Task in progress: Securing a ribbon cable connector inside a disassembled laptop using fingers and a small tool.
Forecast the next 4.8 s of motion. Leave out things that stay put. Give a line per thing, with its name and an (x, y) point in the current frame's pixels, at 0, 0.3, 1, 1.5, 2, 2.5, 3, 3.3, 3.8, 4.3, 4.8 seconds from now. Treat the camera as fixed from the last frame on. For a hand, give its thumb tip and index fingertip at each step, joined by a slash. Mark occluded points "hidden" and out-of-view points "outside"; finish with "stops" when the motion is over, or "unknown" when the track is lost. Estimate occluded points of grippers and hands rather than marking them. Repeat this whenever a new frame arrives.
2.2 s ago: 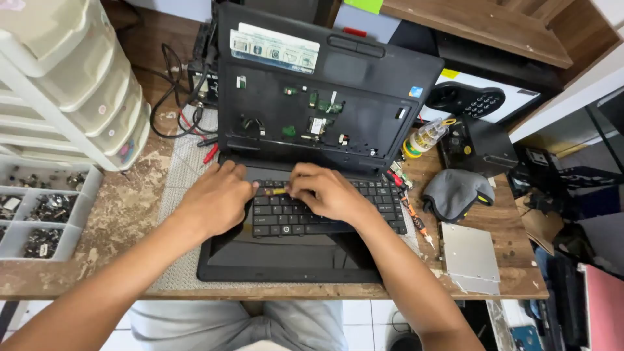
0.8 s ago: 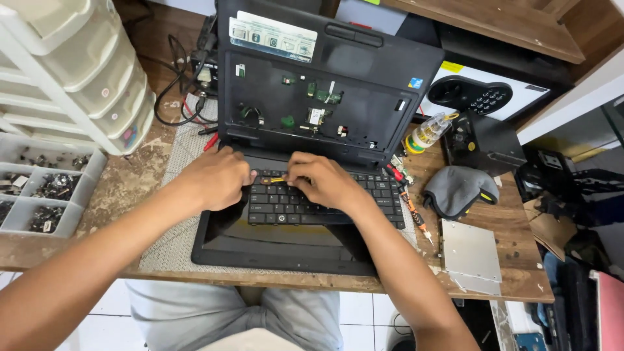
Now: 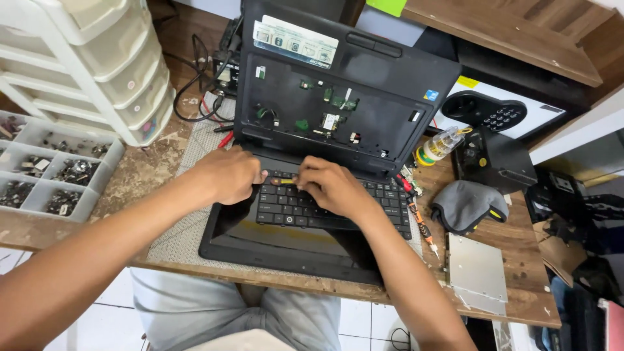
yellow-handled pry tool: (294, 182) (297, 183) (339, 157) (330, 158) (328, 160) (326, 160) (328, 158) (325, 157) (327, 156) (338, 154) (322, 164)
left hand: (242, 187)/(251, 188) (244, 188)/(253, 186) (281, 143)/(298, 136) (300, 157)/(307, 145) (303, 163)/(302, 149) (305, 162)/(301, 148) (304, 157)/(300, 146) (301, 152)/(294, 139) (302, 154)/(293, 141) (295, 151)/(295, 136) (299, 156)/(298, 135)
right hand: (302, 183)/(303, 190) (303, 184)/(306, 191) (331, 155)/(331, 156) (322, 155)/(320, 159) (316, 155)/(315, 159) (314, 155)/(312, 160) (315, 153)/(314, 157) (314, 151)/(313, 154) (317, 149)/(315, 151) (329, 147)/(327, 147) (313, 157)/(309, 161)

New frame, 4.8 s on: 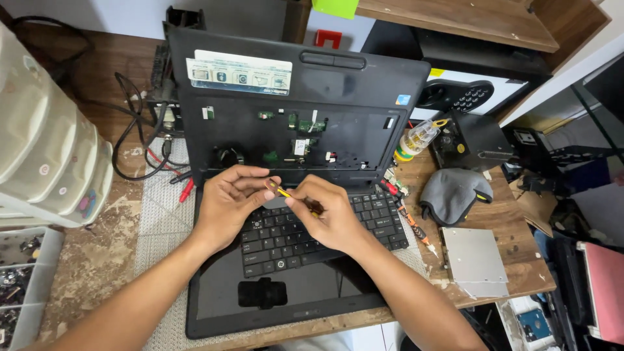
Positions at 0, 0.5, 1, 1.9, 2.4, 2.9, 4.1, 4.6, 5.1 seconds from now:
left hand: (275, 196)/(268, 172) (281, 195)/(275, 173) (281, 197)/(281, 181) (275, 209)/(292, 214) (273, 205)/(286, 214) (276, 200)/(280, 211) (264, 192)/(286, 194) (274, 194)/(277, 175) (274, 197)/(262, 159)
right hand: (291, 197)/(288, 203) (292, 195)/(290, 200) (293, 197)/(292, 203) (309, 203)/(311, 212) (303, 201)/(304, 209) (298, 203)/(302, 212) (301, 196)/(302, 199) (303, 192)/(300, 198) (297, 198)/(293, 203)

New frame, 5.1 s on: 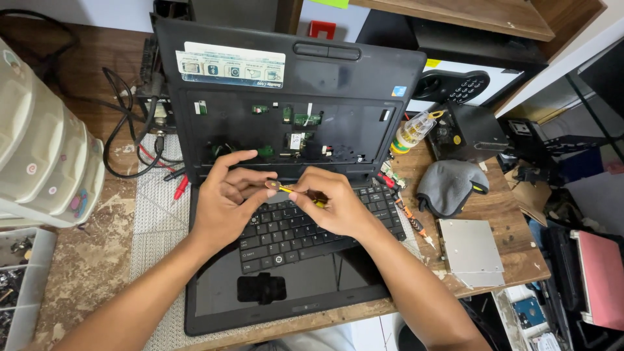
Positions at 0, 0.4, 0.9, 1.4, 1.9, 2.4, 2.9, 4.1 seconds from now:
yellow-handled pry tool: (304, 196) (307, 195) (293, 188) (302, 205) (287, 208) hidden hidden hidden
small black keycap: (271, 183) (272, 183) (266, 179) (272, 194) (254, 201) (249, 197) (252, 198) (229, 208)
left hand: (271, 192)/(257, 153) (272, 192)/(248, 145) (265, 190)/(244, 143) (274, 203)/(262, 154) (240, 206)/(246, 201) (243, 202)/(253, 192) (247, 202)/(247, 192) (226, 219)/(232, 206)
right hand: (294, 192)/(290, 198) (295, 192)/(292, 197) (297, 190)/(295, 190) (279, 193)/(270, 186) (267, 212)/(273, 208) (254, 207)/(250, 210) (258, 204)/(252, 188) (257, 209)/(253, 206)

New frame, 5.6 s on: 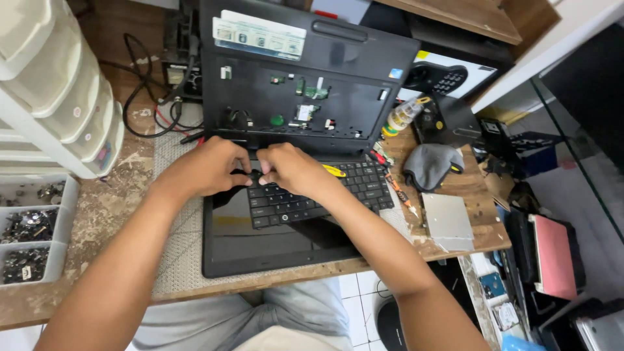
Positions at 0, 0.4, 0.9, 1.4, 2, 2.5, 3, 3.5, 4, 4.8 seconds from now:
yellow-handled pry tool: (327, 169) (327, 169) (327, 169) (327, 169) (327, 169) (327, 169) (327, 169) (327, 169) (327, 169) (302, 157)
left hand: (248, 180)/(248, 175) (256, 183)/(257, 175) (267, 182)/(259, 178) (269, 184)/(269, 174) (271, 178)/(280, 171) (274, 174)/(281, 167) (272, 173)/(273, 173) (269, 181)/(266, 183) (267, 182)/(264, 181) (263, 154)/(278, 155)
right hand: (264, 179)/(265, 174) (285, 175)/(293, 171) (290, 223)/(292, 190) (296, 225)/(295, 200) (296, 225)/(296, 205) (298, 226)/(298, 208) (297, 226)/(298, 210) (298, 225)/(298, 210) (299, 223)/(299, 210) (304, 163)/(305, 163)

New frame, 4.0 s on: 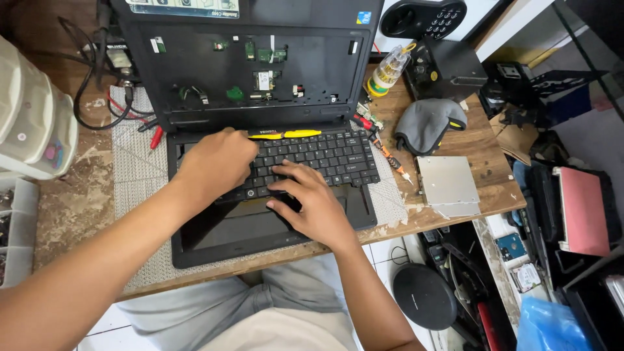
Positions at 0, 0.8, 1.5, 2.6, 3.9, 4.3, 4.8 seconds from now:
yellow-handled pry tool: (283, 135) (266, 132) (253, 139) (241, 140) (262, 125) stops
small black keycap: hidden hidden hidden hidden (227, 130) (240, 125) (242, 128)
left hand: (239, 163)/(236, 162) (223, 133)/(240, 133) (220, 145)/(219, 158) (202, 156)/(219, 154) (218, 134)/(228, 111) (244, 139)/(241, 114) (246, 135)/(244, 118)
right hand: (270, 204)/(269, 190) (275, 138)/(277, 137) (269, 146)/(267, 152) (256, 145)/(256, 151) (274, 131)/(266, 132) stops

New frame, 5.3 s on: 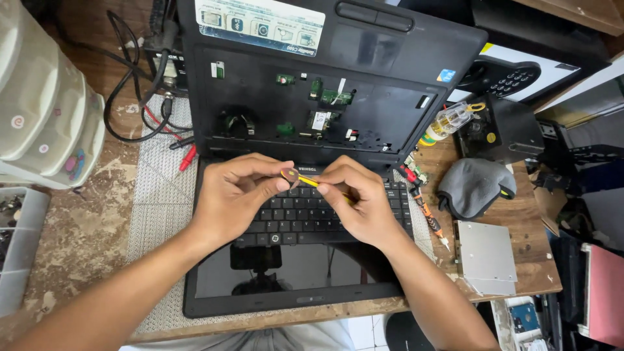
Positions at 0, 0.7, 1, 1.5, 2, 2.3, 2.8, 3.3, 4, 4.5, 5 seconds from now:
yellow-handled pry tool: (323, 186) (322, 178) (322, 179) (325, 177) (318, 180) (319, 185) (322, 177) (317, 175) (321, 174) (320, 179) (315, 178)
small black keycap: (289, 176) (286, 166) (285, 167) (284, 163) (287, 165) (286, 170) (288, 164) (286, 165) (288, 162) (287, 165) (287, 169)
left hand: (289, 184)/(289, 166) (284, 174)/(281, 151) (282, 176)/(277, 151) (284, 174)/(285, 149) (287, 173)/(289, 151) (290, 174)/(292, 155) (287, 171)/(291, 155) (283, 173)/(285, 135) (286, 170)/(288, 149) (287, 174)/(289, 150) (292, 175)/(291, 156)

